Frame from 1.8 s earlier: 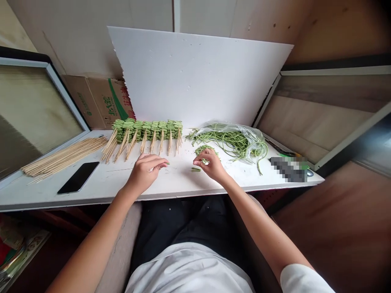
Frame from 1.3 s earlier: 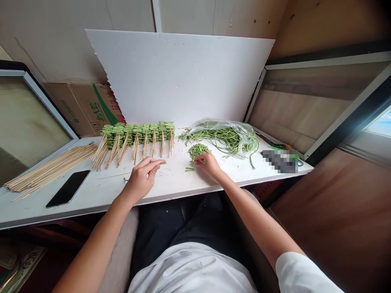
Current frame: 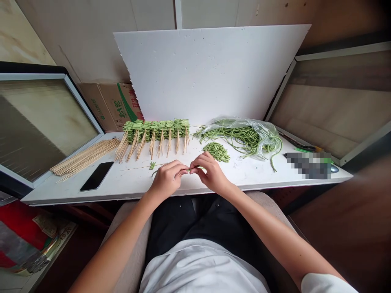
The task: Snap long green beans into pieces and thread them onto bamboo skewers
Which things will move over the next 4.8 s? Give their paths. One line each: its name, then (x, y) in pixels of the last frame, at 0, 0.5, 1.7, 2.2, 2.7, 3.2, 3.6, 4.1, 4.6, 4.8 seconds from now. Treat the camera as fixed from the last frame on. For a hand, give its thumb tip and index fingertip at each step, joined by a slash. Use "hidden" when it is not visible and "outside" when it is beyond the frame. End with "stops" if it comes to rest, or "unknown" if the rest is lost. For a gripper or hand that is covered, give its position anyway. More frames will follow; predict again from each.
long green bean: (185, 170) (184, 172) (181, 169) (183, 169) (183, 172) (162, 164) (170, 167) (176, 168) (185, 165) (183, 169)
left hand: (184, 169)/(189, 171) (179, 168)/(188, 173) (186, 171)/(188, 163) (185, 169)/(187, 168) (177, 169)/(186, 176) (164, 160)/(172, 165) (176, 164)/(179, 166) (183, 168)/(186, 161) (184, 168)/(185, 166) (186, 169)/(187, 169)
right hand: (192, 167)/(189, 170) (192, 168)/(193, 173) (189, 169)/(188, 167) (191, 170)/(189, 167) (194, 170)/(189, 174) (202, 158)/(204, 161) (201, 162)/(203, 165) (195, 162)/(194, 166) (192, 165)/(192, 164) (190, 170)/(188, 168)

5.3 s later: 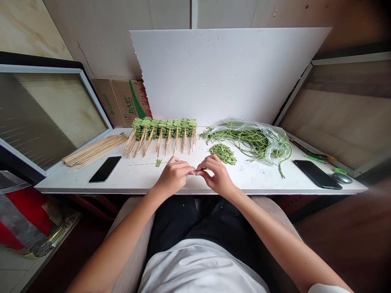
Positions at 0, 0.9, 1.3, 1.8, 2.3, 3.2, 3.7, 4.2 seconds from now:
long green bean: (191, 172) (182, 169) (183, 170) (193, 168) (192, 172) (193, 173) (183, 170) (184, 169)
left hand: (185, 168)/(195, 174) (189, 168)/(192, 168) (190, 170)/(194, 167) stops
right hand: (197, 170)/(196, 172) (207, 165)/(209, 165) (212, 155)/(210, 158) (198, 167)/(198, 169) (196, 170)/(195, 172) (197, 169)/(196, 173) (197, 172)/(197, 176) (209, 161)/(211, 164)

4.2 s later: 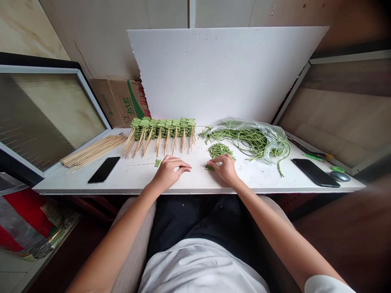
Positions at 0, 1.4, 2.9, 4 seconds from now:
long green bean: (183, 168) (190, 169) (185, 166) (190, 172)
left hand: (191, 168)/(191, 169) (195, 170)/(194, 167) (191, 166)/(188, 166) (193, 174)/(197, 163)
right hand: (208, 160)/(210, 163) (197, 169)/(196, 167) (209, 160)/(207, 162) (194, 172)/(192, 166)

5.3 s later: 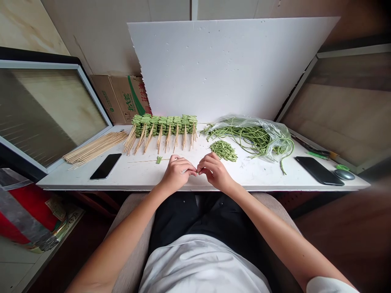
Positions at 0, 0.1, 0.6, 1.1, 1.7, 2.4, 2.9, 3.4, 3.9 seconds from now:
long green bean: (194, 172) (193, 170) (185, 163) (194, 167) (198, 161) (200, 165) (201, 163) (197, 160) (189, 166)
left hand: (196, 168)/(196, 174) (194, 165)/(194, 172) (194, 163)/(192, 162) (196, 168)/(198, 162) (200, 164)/(199, 163) (198, 167)/(202, 167) (202, 164)/(202, 176) (197, 161)/(198, 169) (193, 157)/(191, 159)
right hand: (202, 167)/(197, 172) (202, 167)/(197, 173) (206, 164)/(206, 164) (201, 167)/(198, 162) (202, 163)/(200, 158) (203, 167)/(200, 166) (205, 166)/(203, 167) (210, 159)/(208, 159) (227, 151)/(228, 154)

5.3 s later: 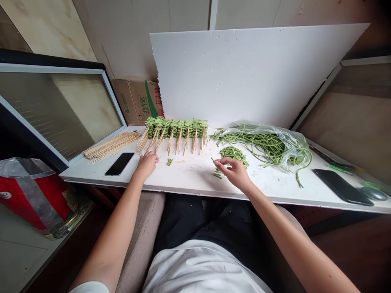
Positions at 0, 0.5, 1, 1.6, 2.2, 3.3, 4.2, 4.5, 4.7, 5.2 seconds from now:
bamboo skewer with a few bean pieces: (168, 162) (189, 150) (206, 152) (209, 153) (209, 154) (208, 155) (209, 152) (209, 153) stops
short green bean piece: (213, 161) (226, 151) (239, 145) (239, 146) (238, 147) (236, 149) (243, 147) (241, 148) (240, 149) (239, 150)
left hand: (155, 161)/(158, 162) (170, 152)/(176, 152) (183, 156)/(191, 156) (183, 158)/(192, 157) (181, 158)/(192, 157) (177, 161)/(191, 159) (180, 156)/(192, 157) (181, 157)/(192, 158) (180, 159)/(192, 158) (176, 161)/(192, 159)
right hand: (215, 162)/(215, 165) (228, 153)/(226, 154) (239, 148)/(233, 149) (239, 149)/(232, 151) (238, 150)/(235, 150) (236, 152)/(235, 152) (242, 150)/(238, 149) (241, 150)/(237, 150) (240, 151)/(236, 151) (238, 153)/(240, 155)

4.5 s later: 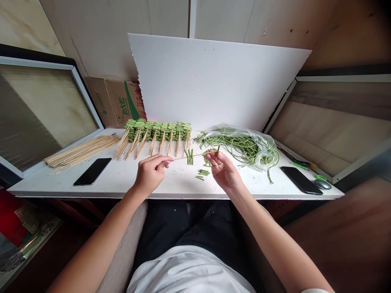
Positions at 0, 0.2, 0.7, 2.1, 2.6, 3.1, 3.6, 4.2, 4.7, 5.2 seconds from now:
short green bean piece: (218, 150) (217, 151) (216, 152) (214, 152) (214, 154) (211, 158) (210, 159) (207, 160) stops
right hand: (218, 153)/(215, 153) (217, 153)/(214, 153) (215, 155)/(218, 157) (214, 155)/(214, 155) (214, 156)/(215, 158) (211, 157)/(212, 158) (210, 159)/(211, 161) (207, 161)/(208, 161) stops

